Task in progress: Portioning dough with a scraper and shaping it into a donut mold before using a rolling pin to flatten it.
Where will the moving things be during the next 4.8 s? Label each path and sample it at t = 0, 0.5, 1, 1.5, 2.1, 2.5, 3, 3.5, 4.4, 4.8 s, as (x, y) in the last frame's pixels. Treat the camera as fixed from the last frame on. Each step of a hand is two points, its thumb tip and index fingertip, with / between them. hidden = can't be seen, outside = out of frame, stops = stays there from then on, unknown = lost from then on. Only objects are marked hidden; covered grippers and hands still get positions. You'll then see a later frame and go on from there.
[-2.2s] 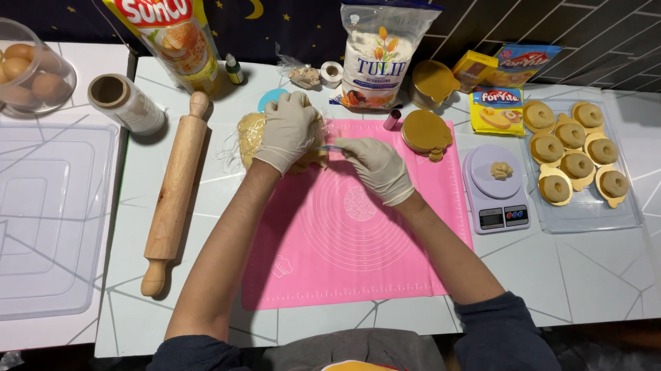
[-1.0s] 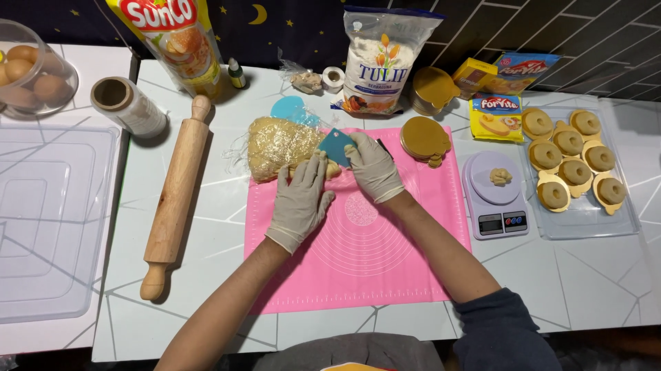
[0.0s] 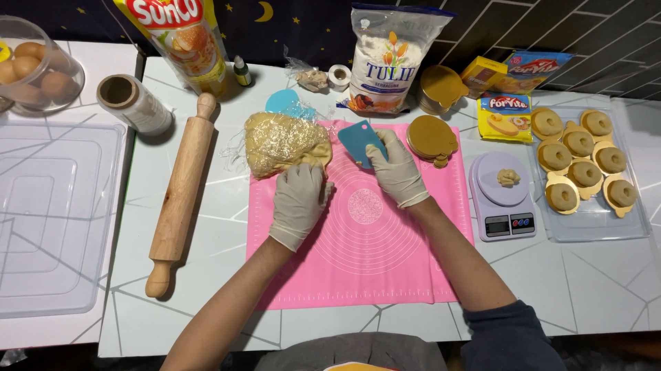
blue plastic dough scraper: (360, 142) (328, 152) (322, 159) (300, 159) (307, 160) (318, 167) (289, 167) (290, 165) (359, 116) (377, 135)
dough portion: hidden hidden hidden (305, 177) (300, 174) (305, 187) (293, 182) (293, 182) (287, 196) (312, 194)
left hand: (329, 185)/(317, 169) (312, 178)/(317, 164) (324, 191)/(315, 163) (309, 183)/(305, 180) (308, 186)/(305, 185) (310, 188)/(294, 171) (294, 192)/(291, 187) (297, 191)/(292, 196) (288, 179)/(282, 184) (307, 184)/(299, 159)
right hand: (367, 145)/(368, 133) (338, 160)/(326, 143) (331, 166)/(317, 149) (310, 172)/(297, 150) (319, 168)/(304, 149) (321, 173)/(308, 155) (299, 174)/(281, 158) (299, 176)/(285, 153) (375, 135)/(367, 111) (347, 184)/(348, 159)

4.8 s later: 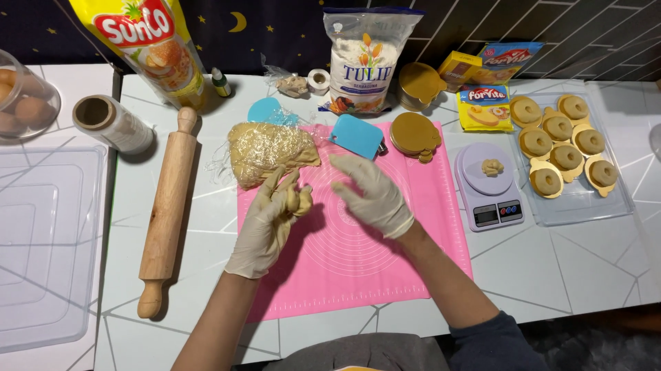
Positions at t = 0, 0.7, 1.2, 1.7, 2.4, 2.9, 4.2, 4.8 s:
dough portion: (299, 201) (492, 157) (495, 157) (495, 157) (530, 152) (472, 173) (351, 233) (474, 173)
left hand: (292, 192)/(283, 167) (294, 200)/(300, 183) (297, 202)/(303, 187) (297, 203)/(302, 188) (303, 205)/(307, 190) (332, 217)/(328, 198) (342, 229)/(339, 217) (302, 204)/(310, 195)
right hand: (333, 187)/(331, 163) (470, 160)/(482, 147) (525, 169)/(510, 141) (510, 147)/(502, 132) (547, 137)/(541, 139) (472, 170)/(464, 163) (347, 245)/(348, 244) (456, 169)/(458, 162)

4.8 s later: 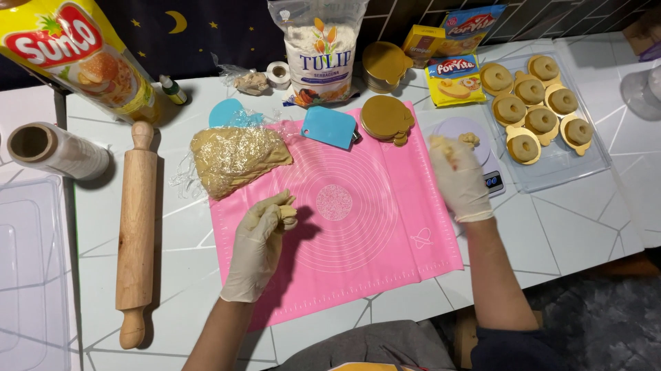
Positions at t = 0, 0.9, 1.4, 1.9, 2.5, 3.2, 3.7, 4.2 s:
dough portion: (445, 151) (464, 132) (464, 132) (463, 130) (458, 131) (458, 129) (328, 222) (335, 217)
left hand: (274, 207)/(281, 195) (290, 211)/(296, 192) (287, 209)/(284, 187) (247, 184)/(241, 164) (269, 200)/(279, 187) (302, 212)/(308, 201) (315, 215)/(329, 217) (322, 210)/(332, 212)
right hand: (429, 148)/(430, 141) (324, 217)/(321, 220) (327, 212)/(326, 193) (460, 127)/(472, 111) (458, 123)/(468, 106) (453, 126)/(463, 113) (322, 228)/(322, 214) (329, 212)/(325, 211)

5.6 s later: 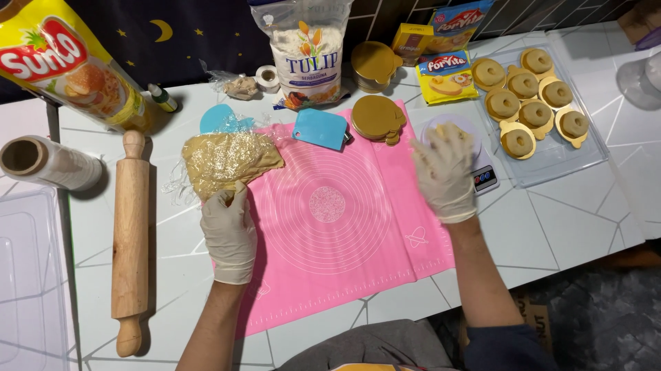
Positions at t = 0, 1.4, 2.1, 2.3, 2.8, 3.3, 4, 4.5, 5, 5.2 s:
left hand: (239, 199)/(241, 187) (202, 163)/(176, 149) (268, 203)/(254, 194) (276, 196)/(246, 147) (267, 173)/(261, 143) (321, 220)/(314, 195) (293, 234)/(229, 195) (276, 192)/(261, 166) (271, 201)/(259, 179) (249, 209)/(189, 183)
right hand: (411, 157)/(410, 145) (319, 247)/(313, 246) (321, 246)/(315, 245) (320, 246)/(315, 245) (321, 246)/(316, 245) (331, 238)/(321, 230) (285, 297)/(313, 296) (290, 290)/(321, 295) (339, 243)/(340, 186) (408, 168)/(427, 136)

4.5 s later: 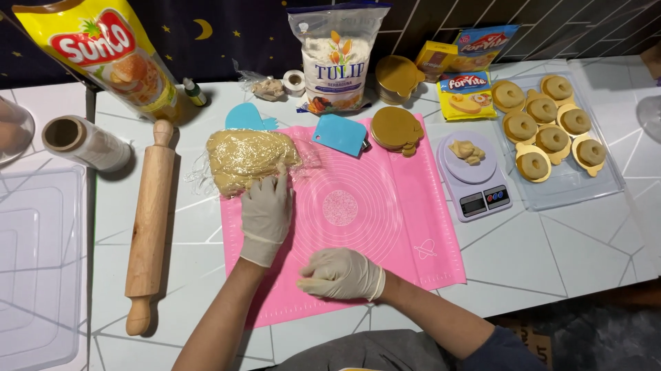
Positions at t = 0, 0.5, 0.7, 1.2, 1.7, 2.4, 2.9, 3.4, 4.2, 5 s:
dough portion: (466, 151) (466, 151) (466, 151) (475, 149) (420, 170) (334, 211) (339, 209) (339, 209) (339, 209) (346, 207)
left hand: (293, 191)/(281, 164) (290, 198)/(280, 175) (269, 203)/(217, 172) (271, 203)/(259, 174) (299, 216)/(310, 202) (332, 226)/(331, 195) (350, 243)/(333, 193) (336, 245)/(316, 196) (327, 245)/(311, 199) (353, 226)/(345, 185)
right hand: (300, 286)/(329, 294) (352, 245)/(358, 189) (425, 178)/(447, 149) (459, 144)/(477, 147) (406, 185)/(414, 157) (347, 229)/(334, 203) (374, 201)/(374, 178) (426, 201)/(445, 210) (422, 145)/(436, 147) (398, 168)/(401, 157)

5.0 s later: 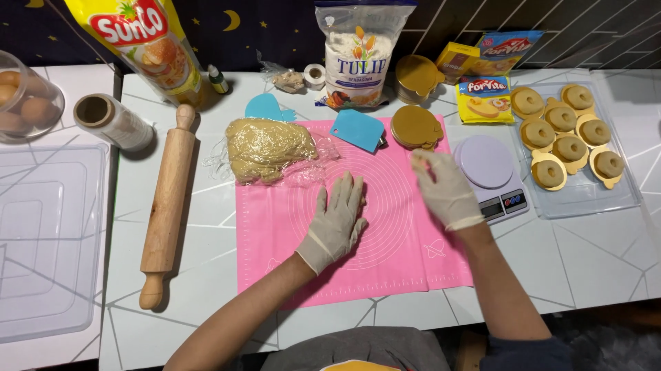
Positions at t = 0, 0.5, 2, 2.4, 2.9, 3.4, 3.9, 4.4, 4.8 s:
wooden rolling pin: (167, 202) (167, 202) (292, 212) (325, 215) (327, 220) (330, 210) (330, 203) (331, 222) (331, 222)
dough portion: (360, 202) (348, 207) (345, 197) stops
left hand: (365, 222)/(360, 181) (354, 212)/(354, 179) (299, 239)/(277, 195) (335, 236)/(326, 194) (338, 222)/(327, 205) (333, 198)/(331, 163) (337, 188)/(333, 152) (337, 219)/(331, 182) (334, 221)/(327, 184)
right hand: (414, 167)/(417, 157) (422, 200)/(427, 179) (387, 201)/(377, 195) (363, 179)/(363, 176) (371, 199)/(365, 194) (370, 185)/(369, 175) (372, 173)/(365, 160) (374, 206)/(373, 184) (372, 203)/(371, 184)

